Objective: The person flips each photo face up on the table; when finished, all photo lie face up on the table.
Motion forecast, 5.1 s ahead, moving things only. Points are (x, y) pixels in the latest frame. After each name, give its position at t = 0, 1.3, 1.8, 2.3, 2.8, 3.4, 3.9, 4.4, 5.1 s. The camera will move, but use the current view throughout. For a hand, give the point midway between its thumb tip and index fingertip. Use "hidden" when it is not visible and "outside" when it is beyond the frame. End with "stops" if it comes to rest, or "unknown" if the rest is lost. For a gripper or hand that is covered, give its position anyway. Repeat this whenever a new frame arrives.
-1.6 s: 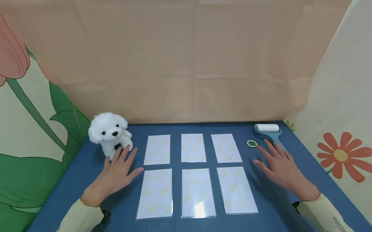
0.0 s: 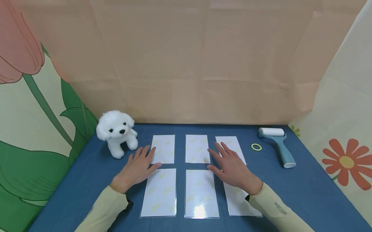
zebra photo: (163, 149) (163, 149) (163, 149) (163, 149) (162, 148) (167, 143) (173, 144) (180, 142) (180, 140)
left hand: (155, 156) (153, 154) (155, 152) (157, 152) (155, 148) (160, 134) (164, 132) (170, 141) (166, 142)
right hand: (206, 159) (179, 157) (172, 155) (170, 156) (170, 156) (166, 147) (170, 139) (181, 136) (188, 138)

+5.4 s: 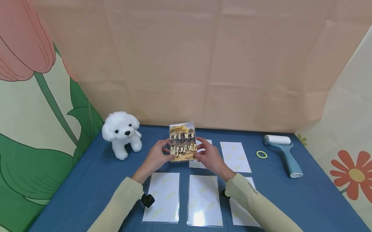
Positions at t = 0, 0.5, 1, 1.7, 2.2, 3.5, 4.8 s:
zebra photo: (183, 142) (179, 144) (174, 144) (170, 148) (169, 150) stops
left hand: (170, 147) (166, 151) (161, 152) (157, 155) (157, 158) (170, 154) (190, 159)
right hand: (192, 146) (187, 151) (182, 153) (174, 158) (175, 161) (184, 155) (217, 158)

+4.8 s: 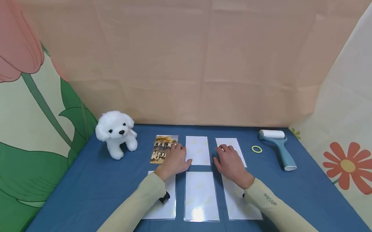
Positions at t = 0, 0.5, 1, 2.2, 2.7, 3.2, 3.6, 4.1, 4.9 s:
lemur photo: (198, 150) (198, 150) (198, 150) (202, 145) (208, 145) (210, 145) (213, 141) (207, 137) (200, 138)
left hand: (186, 156) (185, 158) (187, 158) (193, 139) (201, 142) (206, 149) (205, 149) (194, 144) (188, 147)
right hand: (213, 154) (208, 158) (206, 159) (202, 149) (207, 141) (210, 142) (216, 138) (216, 137) (208, 148)

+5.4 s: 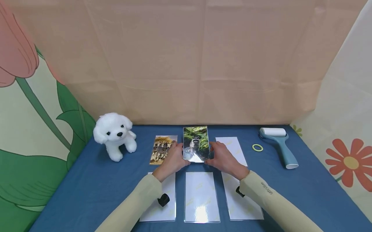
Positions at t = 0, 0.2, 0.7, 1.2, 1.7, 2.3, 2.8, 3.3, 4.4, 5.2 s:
left hand: (184, 153) (184, 160) (184, 164) (183, 164) (184, 164) (186, 156) (195, 158) (213, 158) (223, 164) (223, 154)
right hand: (205, 153) (203, 155) (202, 160) (202, 160) (202, 160) (208, 155) (219, 158) (232, 159) (241, 160) (240, 161)

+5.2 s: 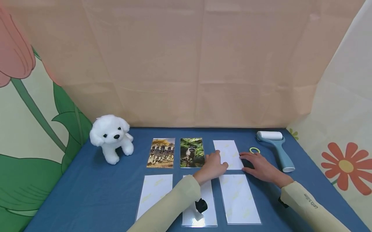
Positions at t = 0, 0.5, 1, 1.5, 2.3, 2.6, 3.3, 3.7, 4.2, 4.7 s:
penguin photo: (228, 155) (228, 153) (234, 148) (236, 148) (239, 147) (239, 143) (232, 139) (229, 141) (225, 145) (223, 149)
left hand: (220, 156) (218, 152) (224, 143) (233, 152) (238, 158) (236, 153) (220, 150) (216, 152) (214, 156) (215, 164)
right hand: (238, 164) (236, 164) (236, 152) (237, 148) (240, 145) (242, 141) (242, 140) (240, 146) (235, 153) (233, 157)

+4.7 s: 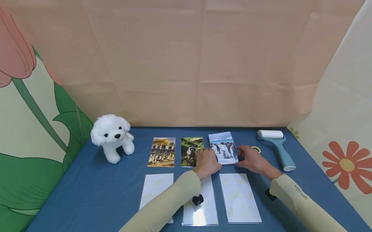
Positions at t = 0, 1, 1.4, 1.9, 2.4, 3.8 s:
left hand: (215, 163) (214, 166) (213, 167) (210, 154) (208, 160) (180, 178)
right hand: (233, 157) (233, 160) (233, 160) (231, 156) (227, 158) (202, 179)

